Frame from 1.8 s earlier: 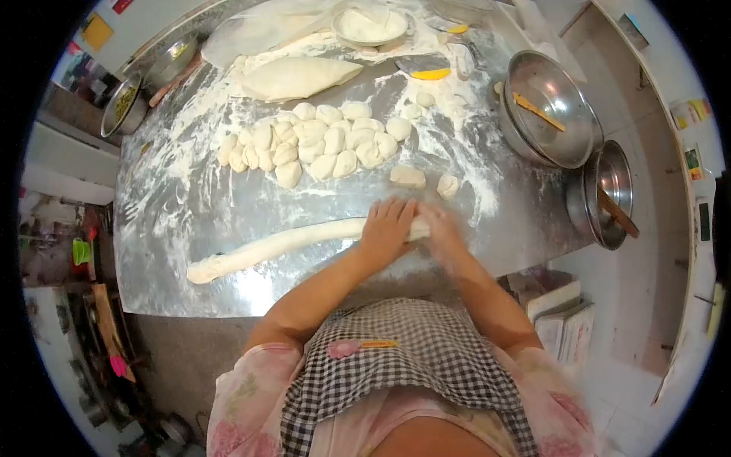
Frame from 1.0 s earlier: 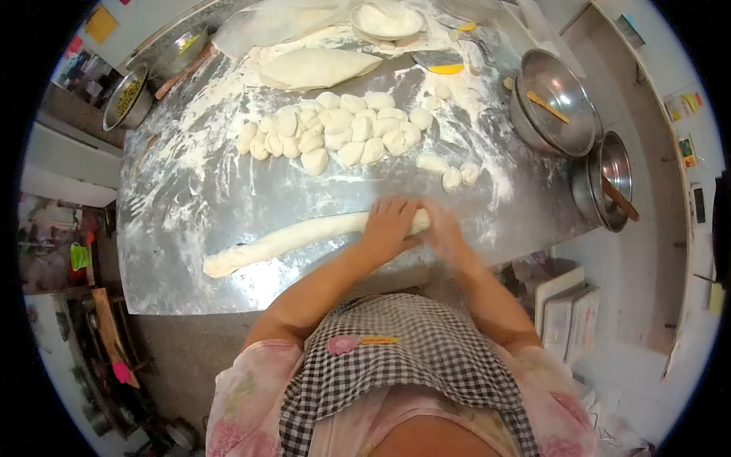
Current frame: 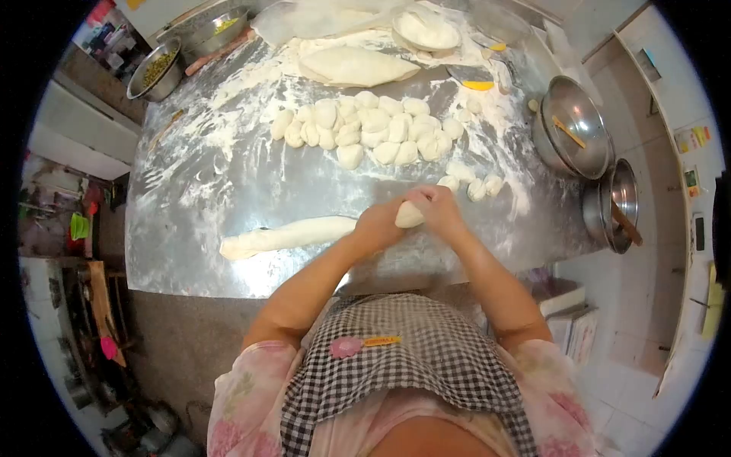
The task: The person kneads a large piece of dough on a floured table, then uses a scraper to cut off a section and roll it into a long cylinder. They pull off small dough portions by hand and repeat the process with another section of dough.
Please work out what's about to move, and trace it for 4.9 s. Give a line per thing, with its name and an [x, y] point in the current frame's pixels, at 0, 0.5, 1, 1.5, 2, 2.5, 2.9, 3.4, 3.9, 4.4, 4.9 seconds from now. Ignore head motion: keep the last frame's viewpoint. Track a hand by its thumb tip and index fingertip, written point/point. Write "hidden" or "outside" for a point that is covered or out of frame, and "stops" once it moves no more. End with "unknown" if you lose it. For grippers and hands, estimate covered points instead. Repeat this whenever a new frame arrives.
long dough roll: [322, 230] [312, 236] [292, 241] [290, 240] [284, 256] [266, 247] [278, 251] [328, 250] [370, 215] [369, 243] [373, 227]
small dough piece: hidden hidden [372, 220] [398, 176] stops
small dough piece: hidden hidden hidden hidden hidden [327, 222] [356, 174] stops
left hand: [408, 233]/[409, 212] [407, 242]/[410, 221] [373, 242]/[377, 230] [354, 235]/[354, 207] [347, 259]/[351, 242] [332, 241]/[331, 221] [340, 272]/[339, 235] [349, 261]/[353, 240] [337, 228]/[337, 211] [330, 247]/[317, 213] [436, 239]/[442, 211]
right hand: [407, 204]/[404, 202] [405, 182]/[407, 181] [354, 217]/[356, 209] [358, 205]/[356, 211] [337, 192]/[343, 187] [308, 223]/[313, 214] [328, 191]/[334, 177] [388, 253]/[393, 236] [410, 185]/[430, 158] [412, 239]/[425, 207] [463, 202]/[459, 198]

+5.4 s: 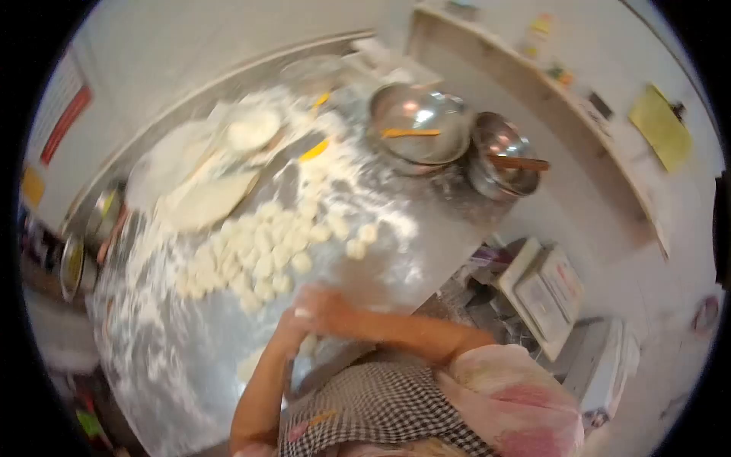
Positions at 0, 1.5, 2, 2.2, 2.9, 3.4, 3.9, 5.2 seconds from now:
long dough roll: [272, 354] [281, 350] [280, 362] [286, 352] [280, 353] [282, 382] [263, 373] [256, 361]
left hand: [322, 317]/[321, 305] [311, 345]/[300, 321] [306, 369]/[305, 343] [307, 346]/[293, 321] [301, 351]/[287, 328] [292, 365]/[287, 354] [270, 375]/[239, 360] [267, 373]/[257, 355]
right hand: [302, 316]/[301, 309] [298, 316]/[298, 318] [288, 293]/[292, 288] [300, 309]/[298, 311] [272, 307]/[273, 304] [260, 362]/[261, 357] [250, 359]/[253, 360] [247, 351]/[252, 350]

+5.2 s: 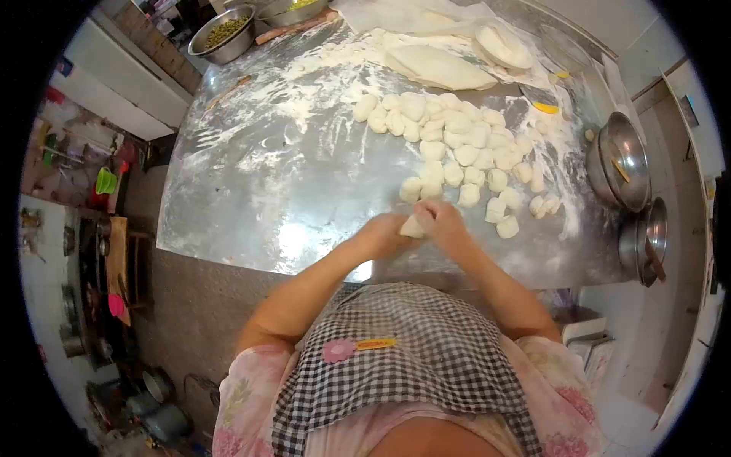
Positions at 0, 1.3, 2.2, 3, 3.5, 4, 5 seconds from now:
long dough roll: [411, 227] [448, 226] hidden hidden hidden hidden hidden
left hand: [416, 245]/[414, 222] [448, 237]/[453, 201] [216, 392]/[204, 386] [227, 409]/[235, 409] [157, 423]/[160, 424] [164, 409]/[167, 409] outside
right hand: [414, 212]/[413, 214] [449, 204]/[436, 214] [154, 246]/[150, 233] [98, 352]/[97, 351] [127, 338]/[129, 335] [112, 374]/[112, 373] [128, 378]/[128, 376]

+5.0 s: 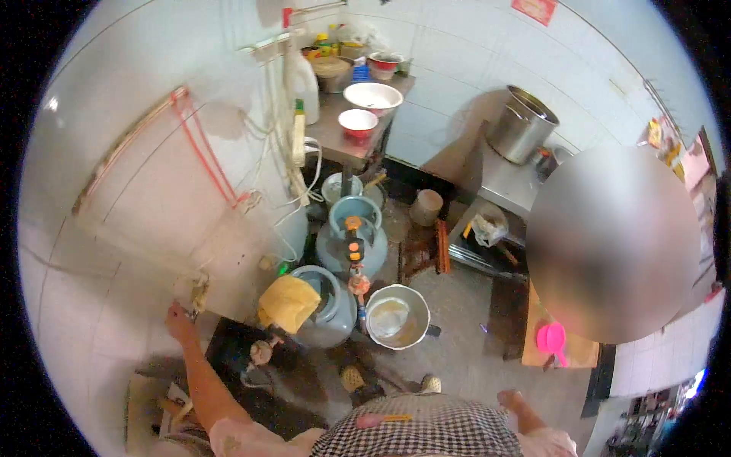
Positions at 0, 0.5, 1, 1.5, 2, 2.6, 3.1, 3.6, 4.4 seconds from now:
left hand: [174, 301]/[182, 307] [259, 314]/[257, 317] [507, 329]/[506, 328] [561, 351]/[561, 349] [584, 394]/[581, 390] outside unknown
right hand: [496, 403]/[496, 400] [485, 412]/[484, 410] [537, 437]/[536, 436] outside outside outside outside unknown

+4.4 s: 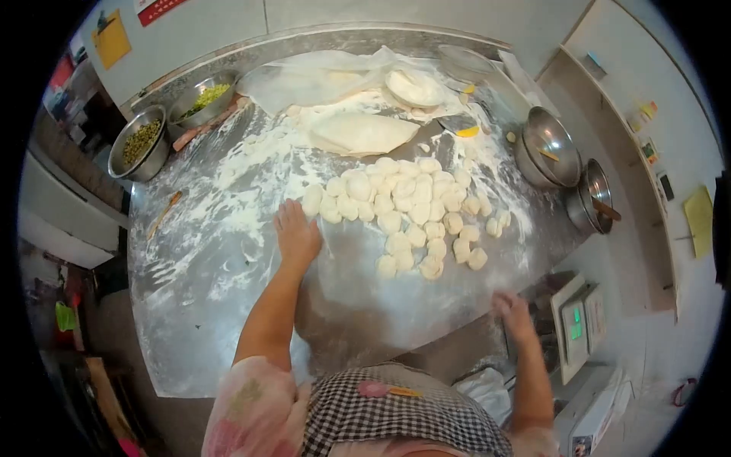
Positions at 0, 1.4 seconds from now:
left hand: [313, 224]/[295, 204] [319, 235]/[296, 219]
right hand: [495, 301]/[494, 294] [518, 192]/[512, 185]

